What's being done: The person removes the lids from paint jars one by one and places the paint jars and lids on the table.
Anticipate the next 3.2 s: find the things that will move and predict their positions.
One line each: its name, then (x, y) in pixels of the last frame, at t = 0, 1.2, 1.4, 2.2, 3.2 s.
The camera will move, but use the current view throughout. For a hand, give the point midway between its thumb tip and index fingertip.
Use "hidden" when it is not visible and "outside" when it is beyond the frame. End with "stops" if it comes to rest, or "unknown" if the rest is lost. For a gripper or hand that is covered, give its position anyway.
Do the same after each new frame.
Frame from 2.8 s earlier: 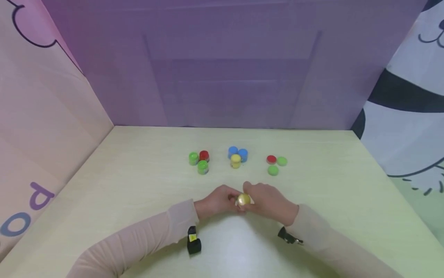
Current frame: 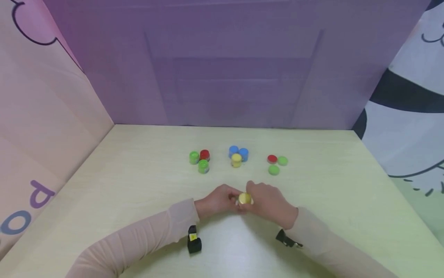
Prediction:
small yellow paint jar: (243, 203) (238, 198) (230, 192) (199, 178) (190, 168)
yellow jar lid: (245, 198) (265, 186) (271, 182) (287, 173) (284, 170)
left hand: (248, 205) (242, 201) (234, 197) (204, 180) (194, 170)
right hand: (245, 203) (267, 188) (272, 184) (288, 174) (279, 169)

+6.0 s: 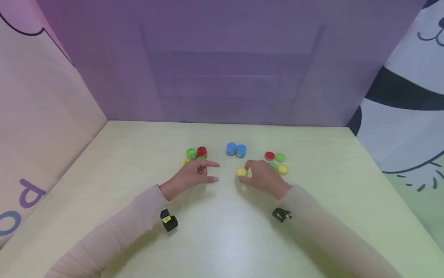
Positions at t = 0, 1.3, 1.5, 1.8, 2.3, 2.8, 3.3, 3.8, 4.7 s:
small yellow paint jar: (242, 177) (243, 196) stops
yellow jar lid: (242, 172) (244, 192) (244, 192) (243, 193) (243, 194) (242, 194) (242, 196) (243, 191) (243, 191)
left hand: (220, 172) (246, 197) stops
right hand: (244, 176) (246, 197) stops

